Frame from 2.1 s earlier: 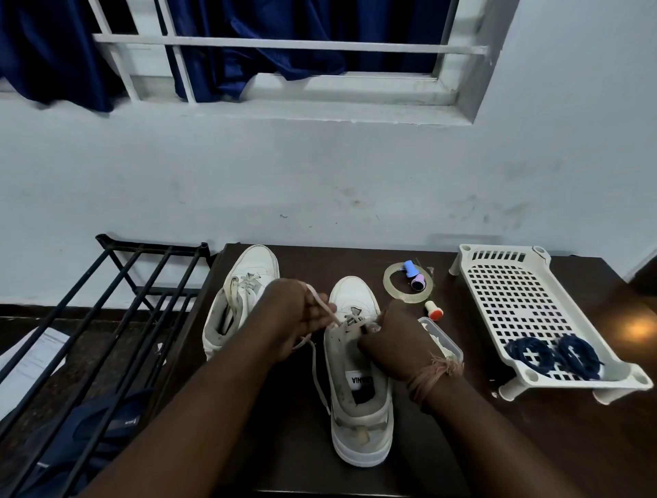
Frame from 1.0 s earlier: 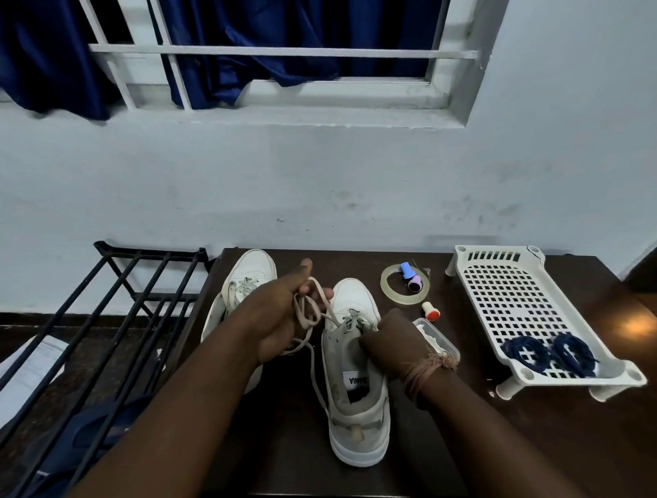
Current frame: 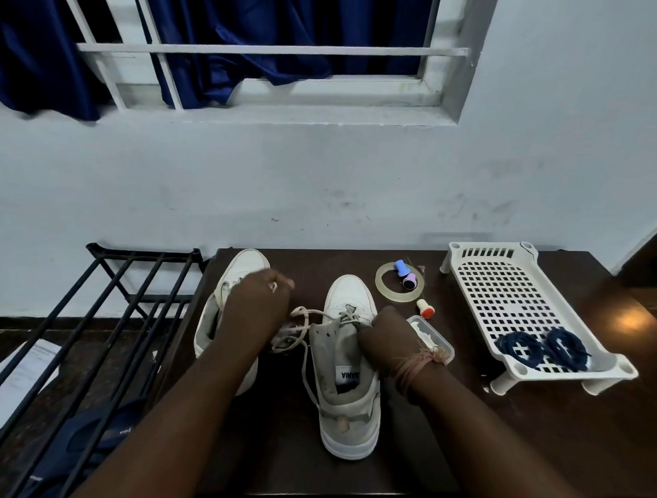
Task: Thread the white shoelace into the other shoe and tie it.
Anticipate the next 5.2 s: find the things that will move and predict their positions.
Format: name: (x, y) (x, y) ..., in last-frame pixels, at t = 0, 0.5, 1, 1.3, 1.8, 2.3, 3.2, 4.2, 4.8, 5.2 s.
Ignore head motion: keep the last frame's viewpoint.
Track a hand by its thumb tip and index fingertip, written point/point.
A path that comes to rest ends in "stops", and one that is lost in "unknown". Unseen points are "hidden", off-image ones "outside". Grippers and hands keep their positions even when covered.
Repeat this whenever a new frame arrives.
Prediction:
white shoelace: (306, 320) (325, 318) (320, 287) (321, 266) (345, 306) (349, 308) (282, 327) (353, 319) (349, 318) (367, 323)
left hand: (289, 279)/(293, 287) (315, 314)/(310, 329) (309, 251)/(327, 233) (286, 259)/(296, 240) (348, 294)/(339, 275) (353, 301)/(361, 280) (357, 319)/(356, 322) (351, 320)/(327, 309) (344, 322)/(324, 314) (336, 323)/(329, 326)
right hand: (368, 329)/(376, 325) (358, 322)/(366, 321) (322, 290)/(321, 288) (363, 268)/(353, 278) (367, 300)/(344, 297) (365, 302)/(354, 300) (375, 337)/(369, 329) (394, 303)/(385, 297) (369, 306)/(392, 336) (426, 259)/(443, 278)

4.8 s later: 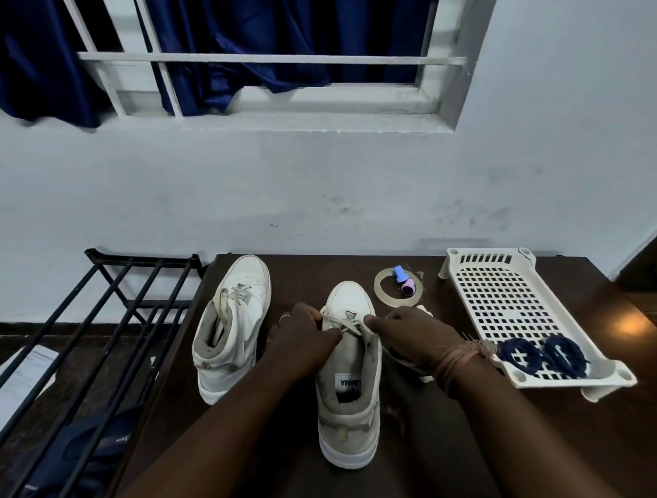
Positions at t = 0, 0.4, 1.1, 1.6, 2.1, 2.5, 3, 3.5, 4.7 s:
white shoelace: (347, 324) (365, 330) (346, 326) (347, 326) (346, 326) (377, 330) (338, 331) (323, 332) (293, 326)
left hand: (341, 329)/(322, 320) (334, 330)/(326, 333) (339, 316)/(335, 345) (317, 322)/(308, 336) (307, 323)/(298, 336) (344, 313)/(321, 325) (326, 343)/(323, 353) (320, 324)/(329, 341) (290, 265)/(291, 301)
right hand: (367, 313)/(389, 343) (424, 266)/(440, 285) (381, 317)/(386, 339) (398, 330)/(402, 340) (393, 338)/(405, 348) (393, 285)/(379, 267) (349, 330)/(338, 332) (339, 332)/(335, 337) (355, 338)/(373, 327)

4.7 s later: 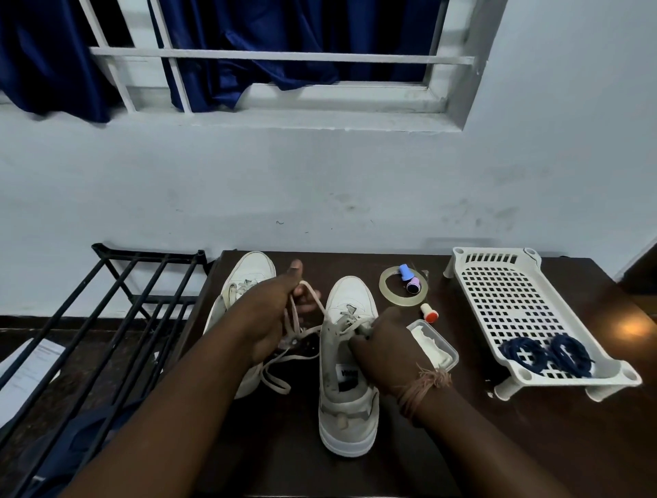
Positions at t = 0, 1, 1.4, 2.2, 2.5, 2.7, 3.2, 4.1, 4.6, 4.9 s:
white shoelace: (302, 321) (314, 318) (310, 338) (340, 326) (306, 337) (337, 284) (328, 297) (347, 313) (357, 335) (356, 334)
left hand: (300, 261)/(300, 296) (297, 303)/(313, 312) (300, 301)/(303, 310) (316, 332)/(311, 352) (314, 260)/(326, 280) (327, 264)/(343, 242) (284, 273)/(287, 261) (339, 300)/(347, 298) (351, 317)/(353, 318) (360, 322)/(354, 323)
right hand: (363, 334)/(380, 323) (356, 344)/(375, 343) (364, 341)/(378, 353) (366, 330)/(376, 346) (353, 292)/(358, 303) (329, 300)/(329, 306) (390, 312)/(407, 336) (349, 317)/(366, 313) (378, 344)/(368, 342) (375, 344)/(370, 343)

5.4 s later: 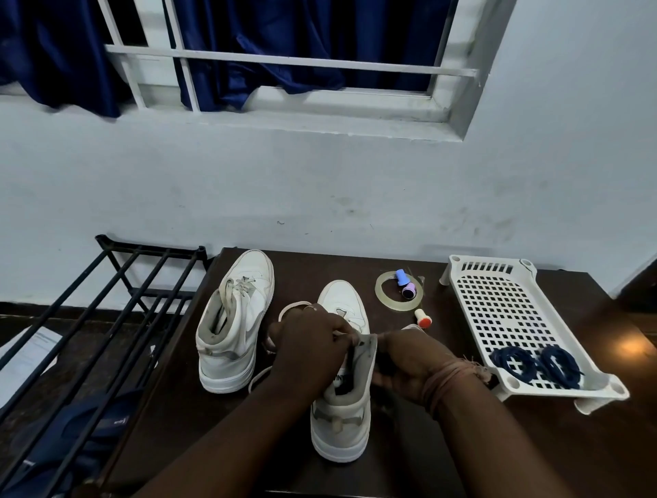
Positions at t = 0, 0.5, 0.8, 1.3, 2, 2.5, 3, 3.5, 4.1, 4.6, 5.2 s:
white shoelace: (347, 333) (366, 331) (347, 326) (347, 327) (363, 329) (343, 326) (341, 324) (347, 324) (348, 319) (337, 327) (322, 318)
left hand: (358, 332)/(354, 335) (347, 336)/(320, 312) (344, 335)/(316, 314) (339, 335)/(317, 316) (335, 336)/(322, 321) (326, 335)/(321, 340) (318, 329)/(306, 343) (315, 322)/(308, 336) (332, 325)/(326, 344) (320, 328)/(328, 332) (304, 307)/(314, 313)
right hand: (364, 349)/(353, 349) (436, 286)/(420, 288) (376, 324)/(374, 335) (370, 308)/(374, 333) (422, 293)/(419, 316) (381, 338)/(381, 350) (383, 329)/(391, 351) (397, 327)/(409, 348) (369, 299)/(353, 295) (341, 323)/(335, 326) (349, 337)/(372, 322)

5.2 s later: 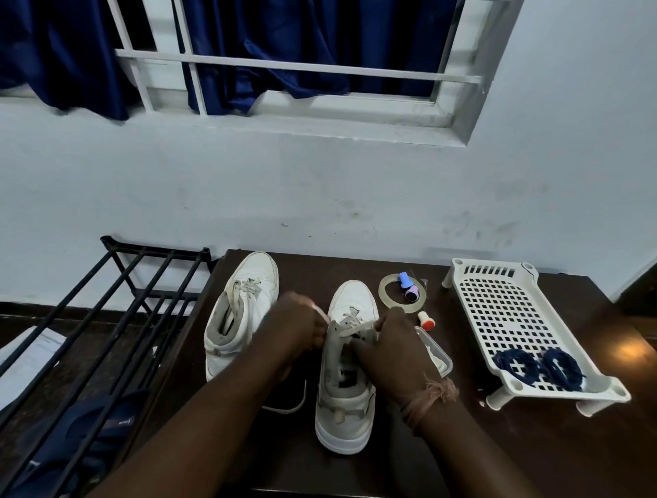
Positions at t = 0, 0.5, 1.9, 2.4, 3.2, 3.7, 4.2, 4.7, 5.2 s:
white shoelace: (328, 319) (312, 333) (327, 326) (325, 309) (350, 315) (353, 311) (351, 322) (357, 328) (354, 323)
left hand: (310, 309)/(321, 315) (331, 310)/(324, 337) (336, 328)/(334, 327) (326, 265)/(348, 257) (339, 299)/(338, 274) (351, 300)/(358, 279) (357, 321)/(355, 326) (364, 333)/(356, 332) (364, 329)/(362, 329)
right hand: (355, 338)/(378, 324) (360, 336)/(385, 331) (360, 334)/(377, 324) (342, 291)/(341, 298) (368, 305)/(361, 295) (361, 306)/(364, 297) (371, 330)/(376, 348) (373, 330)/(371, 342) (375, 349)/(365, 357)

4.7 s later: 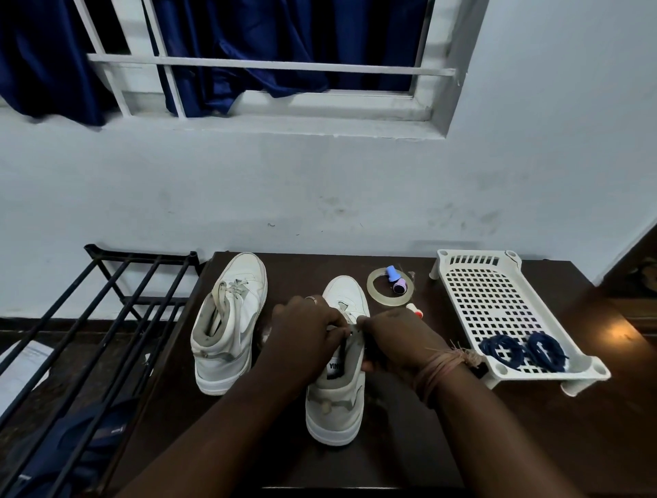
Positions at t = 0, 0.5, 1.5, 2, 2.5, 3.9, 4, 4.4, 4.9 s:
white shoelace: (343, 322) (341, 317) (358, 325) (354, 320) (341, 317) (359, 314) (360, 314) (336, 308) (327, 316)
left hand: (350, 327)/(343, 327) (350, 322)/(348, 323) (336, 323)/(324, 325) (337, 321)/(327, 338) (314, 299)/(307, 334) (325, 304)/(316, 319) (328, 311)/(319, 325) (315, 316)/(318, 328) (317, 316)/(318, 328)
right hand: (359, 323)/(358, 335) (362, 342)/(353, 350) (393, 280)/(390, 305) (393, 306)/(389, 323) (366, 339)/(365, 347) (400, 284)/(405, 270) (400, 292)/(388, 281) (358, 294)/(342, 279) (338, 306)/(324, 293)

